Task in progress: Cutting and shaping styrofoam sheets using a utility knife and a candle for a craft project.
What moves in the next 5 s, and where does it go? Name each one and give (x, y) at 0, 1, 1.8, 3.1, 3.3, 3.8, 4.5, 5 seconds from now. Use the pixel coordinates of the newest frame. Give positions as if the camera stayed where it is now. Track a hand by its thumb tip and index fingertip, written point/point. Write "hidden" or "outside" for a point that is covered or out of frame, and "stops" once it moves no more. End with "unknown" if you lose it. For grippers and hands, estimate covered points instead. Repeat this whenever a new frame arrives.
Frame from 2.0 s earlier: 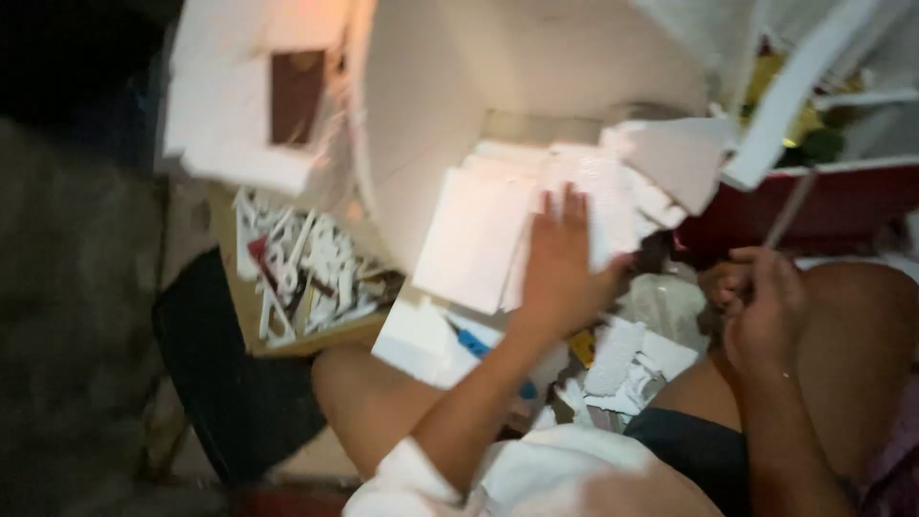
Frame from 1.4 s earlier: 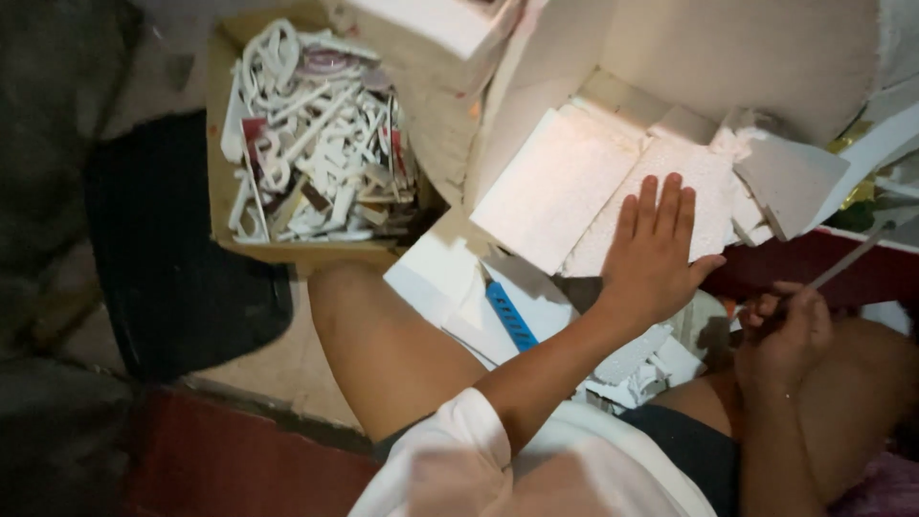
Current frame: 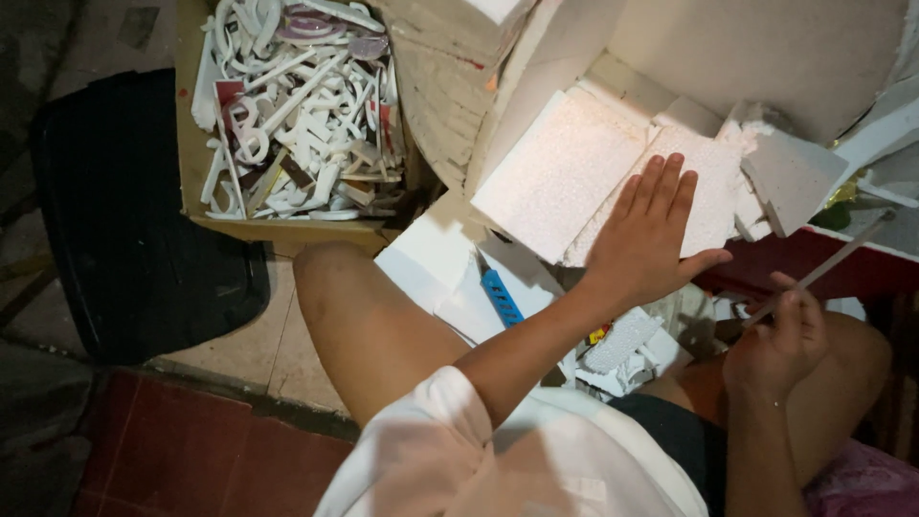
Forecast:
glue stick: (824, 267) (816, 268) (720, 262) (711, 273) stops
blue utility knife: (501, 297) (501, 297) (501, 297) (501, 297) (505, 312) (585, 320) (731, 337) (685, 262)
small rectangular styrofoam sheet: (491, 299) (491, 299) (491, 299) (491, 299) (491, 299) (510, 325) (550, 305) (595, 253)
left hand: (723, 253)/(686, 169) (572, 252)/(560, 208) (572, 338)/(569, 324) (424, 261)/(411, 250) (470, 314)/(443, 288) (505, 335)/(463, 285) (490, 290)/(475, 259) (639, 178)/(632, 159)
right hand: (791, 297)/(779, 280) (744, 295)/(754, 275) (697, 285)/(704, 278) (570, 350)/(567, 334) (501, 351)/(528, 320) (577, 350)/(594, 321) (716, 348)/(707, 321) (629, 268)/(649, 250)

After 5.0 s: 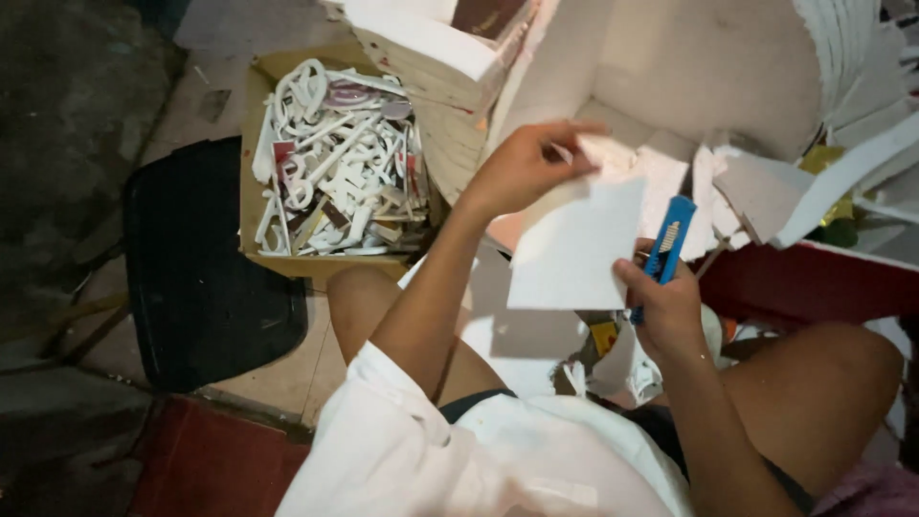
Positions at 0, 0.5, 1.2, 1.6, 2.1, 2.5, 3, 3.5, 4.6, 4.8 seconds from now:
blue utility knife: (665, 251) (607, 217) (654, 217) (734, 273) (780, 303) (765, 309) (670, 331) (641, 345) (549, 338) (551, 341)
small rectangular styrofoam sheet: (579, 247) (544, 201) (544, 195) (552, 193) stops
left hand: (599, 174)/(594, 161) (515, 246)/(500, 251) (505, 235)/(501, 260) (503, 230)/(489, 240) (573, 243)/(555, 190) (572, 242)/(552, 191) (576, 238)/(553, 189) (578, 243)/(556, 193) (574, 247)/(560, 198) (581, 257)/(557, 198)
right hand: (615, 261)/(634, 246) (580, 225)/(600, 228) (635, 238)/(644, 224) (706, 275)/(712, 268) (745, 302)/(744, 294) (737, 311)/(734, 301) (653, 327)/(658, 327) (615, 341)/(647, 351) (541, 337)/(561, 348) (549, 342)/(570, 341)

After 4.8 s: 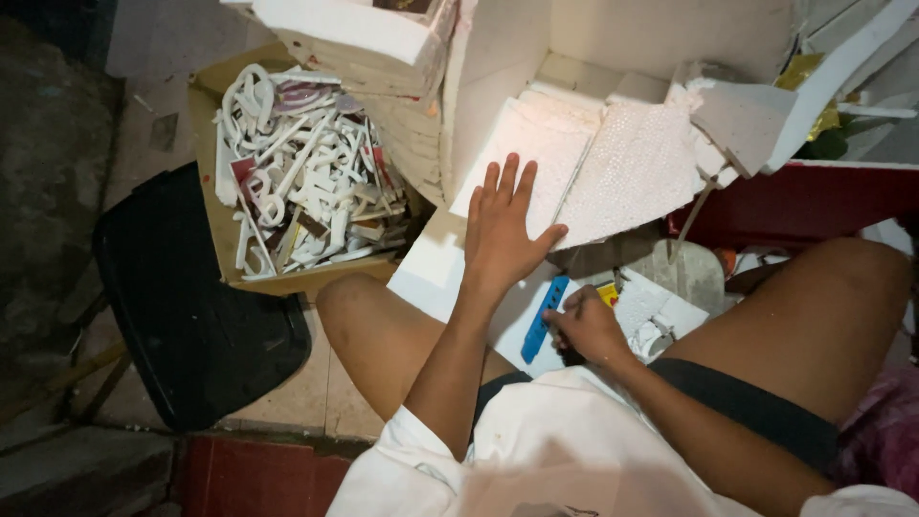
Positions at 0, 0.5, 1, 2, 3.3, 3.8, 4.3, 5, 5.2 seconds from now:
glue stick: (691, 217) (692, 205) (763, 203) outside outside outside outside outside outside
blue utility knife: (544, 317) (536, 339) stops
left hand: (565, 227)/(533, 167) (556, 218)/(526, 164) (552, 219)/(523, 160) (556, 239)/(528, 184) stops
right hand: (544, 316)/(565, 311) (676, 224)/(712, 211) (728, 247)/(718, 237) outside outside outside outside outside outside

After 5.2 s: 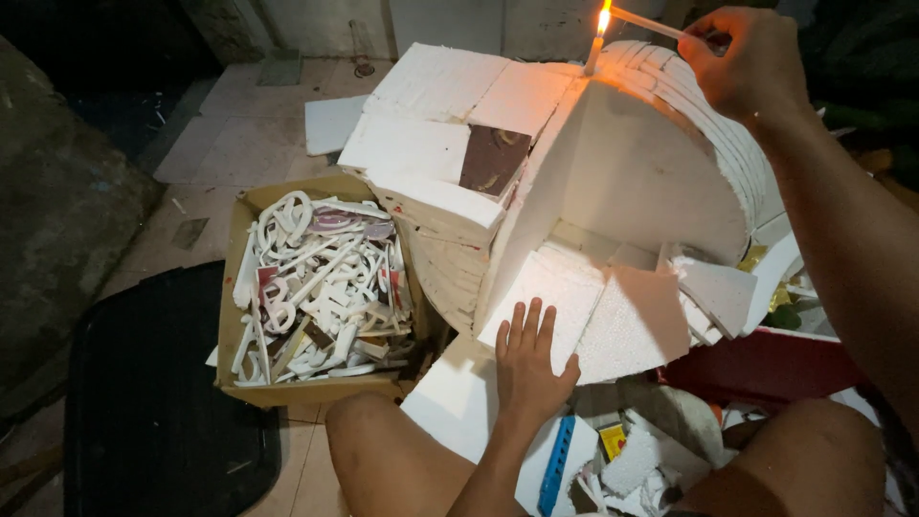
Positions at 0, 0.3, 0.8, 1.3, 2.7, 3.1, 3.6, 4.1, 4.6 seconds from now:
glue stick: (662, 29) (663, 30) (664, 29) (664, 29) (715, 237) (756, 292) (742, 317) (726, 325) (733, 331)
left hand: (570, 359)/(550, 308) (571, 361)/(550, 309) (572, 361)/(550, 310) (573, 362)/(552, 310) (567, 362)/(546, 309) (577, 364)/(545, 311) (560, 353)/(527, 306) (562, 354)/(526, 305) (550, 399)/(519, 304)
right hand: (686, 41)/(697, 34) (686, 44)/(695, 34) (688, 38)/(699, 31) (687, 41)/(696, 35) (739, 268)/(711, 262) (776, 334)/(781, 332) (765, 363)/(765, 352) (750, 370)/(753, 362) (756, 378)/(759, 367)

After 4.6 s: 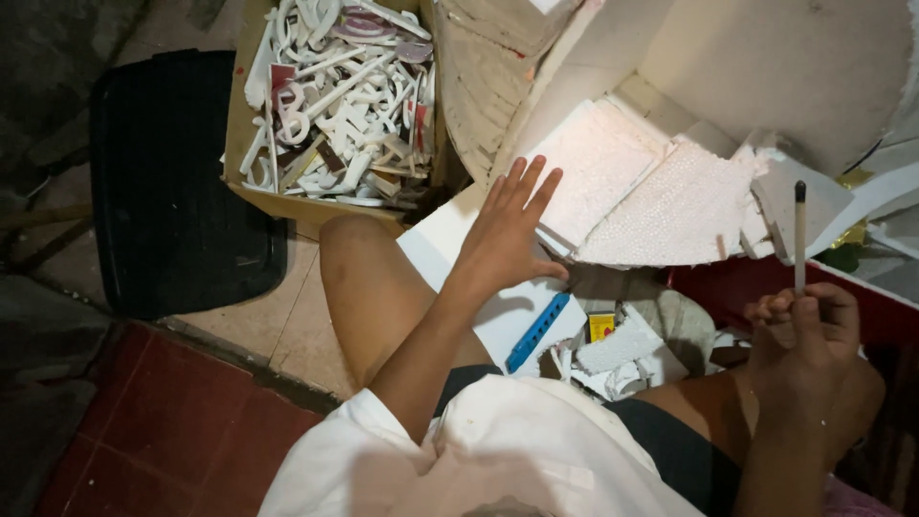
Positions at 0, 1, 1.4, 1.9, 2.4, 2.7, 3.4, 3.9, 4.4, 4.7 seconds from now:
glue stick: (800, 246) (791, 252) (799, 251) (802, 256) (813, 254) (814, 255) (814, 257) (821, 262) (824, 257) (834, 250)
left hand: (564, 279)/(557, 170) (553, 259)/(584, 218) (518, 248)/(539, 185) (471, 199)/(471, 190) (388, 179)/(394, 152) (443, 203)/(454, 174) (586, 253)/(596, 210) (579, 245)/(594, 212) (579, 240)/(569, 184) (541, 222)/(534, 186)
right hand: (805, 299)/(812, 289) (797, 305)/(805, 293) (803, 302)/(810, 294) (805, 312)/(811, 301) (816, 314)/(822, 301) (814, 313)/(820, 303) (815, 313)/(823, 306) (823, 319)/(829, 307) (821, 311)/(830, 304) (822, 324)/(846, 300)

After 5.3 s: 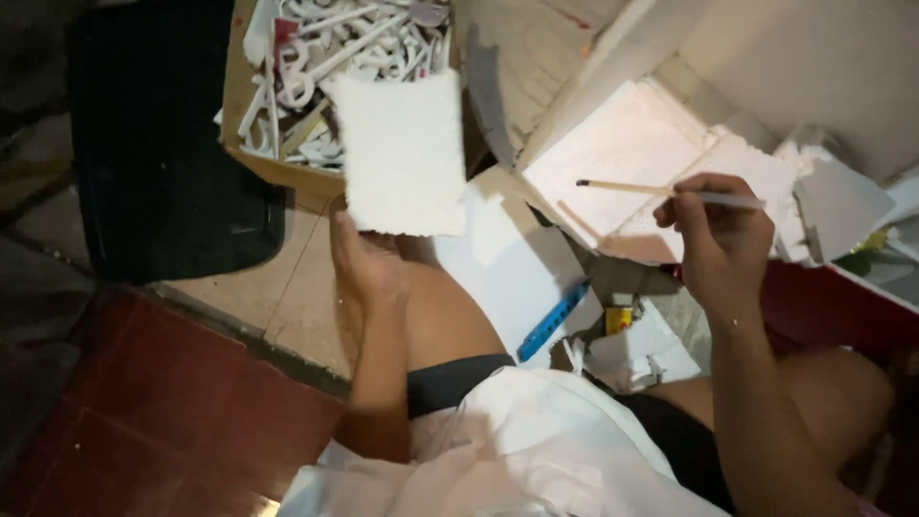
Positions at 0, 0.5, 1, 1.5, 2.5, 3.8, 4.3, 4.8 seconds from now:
glue stick: (669, 192) (613, 171) (609, 175) (609, 174) (628, 200) (678, 256) (688, 269) (676, 248)
right hand: (680, 196)/(683, 186) (616, 174)/(616, 170) (616, 180)/(614, 171) (612, 179)/(611, 169) (624, 207)/(631, 197) (681, 246)/(697, 276) (689, 258)/(704, 281) (675, 241)/(694, 249)

